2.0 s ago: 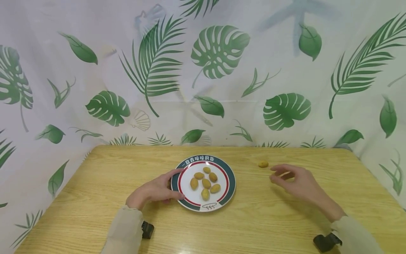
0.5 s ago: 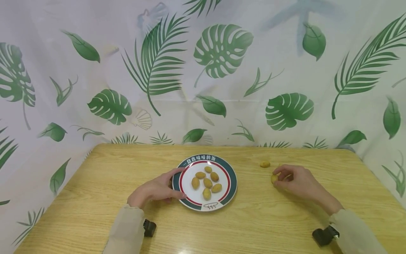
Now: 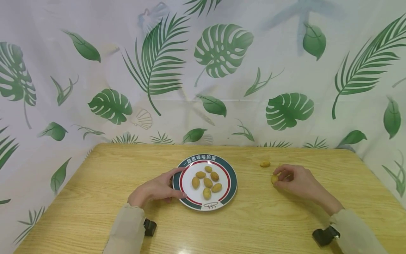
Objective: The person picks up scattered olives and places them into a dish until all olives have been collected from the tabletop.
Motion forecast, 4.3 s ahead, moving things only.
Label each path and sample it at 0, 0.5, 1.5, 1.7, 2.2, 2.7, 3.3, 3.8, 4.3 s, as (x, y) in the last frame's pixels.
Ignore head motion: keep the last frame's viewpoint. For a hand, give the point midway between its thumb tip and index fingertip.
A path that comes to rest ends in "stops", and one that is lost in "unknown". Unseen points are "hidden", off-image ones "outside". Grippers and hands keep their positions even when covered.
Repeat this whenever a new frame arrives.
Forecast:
yellow-green olive: (275, 179) (270, 178) (251, 176) (246, 175) (234, 176) (228, 177) (226, 178) (225, 179) (222, 179)
right hand: (273, 176) (269, 174) (253, 173) (248, 173) (237, 173) (232, 174) (229, 174) (228, 175) (237, 171)

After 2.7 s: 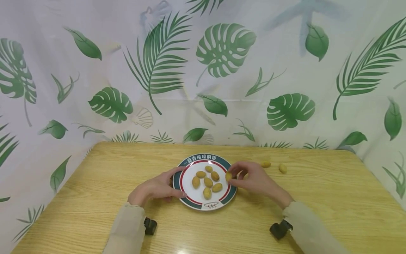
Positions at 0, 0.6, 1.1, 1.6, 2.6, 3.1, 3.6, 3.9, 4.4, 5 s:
right hand: (232, 174) (229, 174) (229, 175) (238, 171) (270, 161) (282, 162) (285, 163) (284, 163) (281, 164) (281, 167)

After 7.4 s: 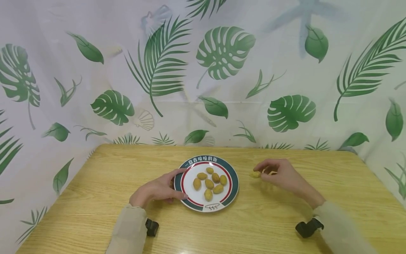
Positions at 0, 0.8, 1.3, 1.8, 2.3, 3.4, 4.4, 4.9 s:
yellow-green olive: (256, 174) (230, 178) (218, 182) (208, 185) (201, 189) (199, 192) stops
right hand: (259, 170) (236, 174) (226, 177) (216, 181) (211, 184) (225, 174) (250, 166) (265, 163)

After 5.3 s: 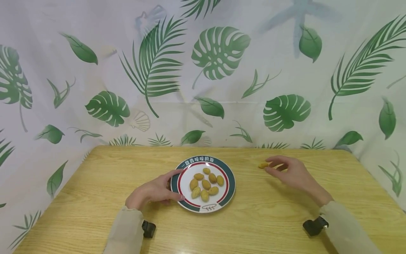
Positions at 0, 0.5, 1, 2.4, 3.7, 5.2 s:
yellow-green olive: (263, 165) (263, 165) (260, 164) (248, 164) (217, 168) (190, 172)
right hand: (267, 163) (266, 162) (261, 161) (250, 162) (222, 166) (196, 171)

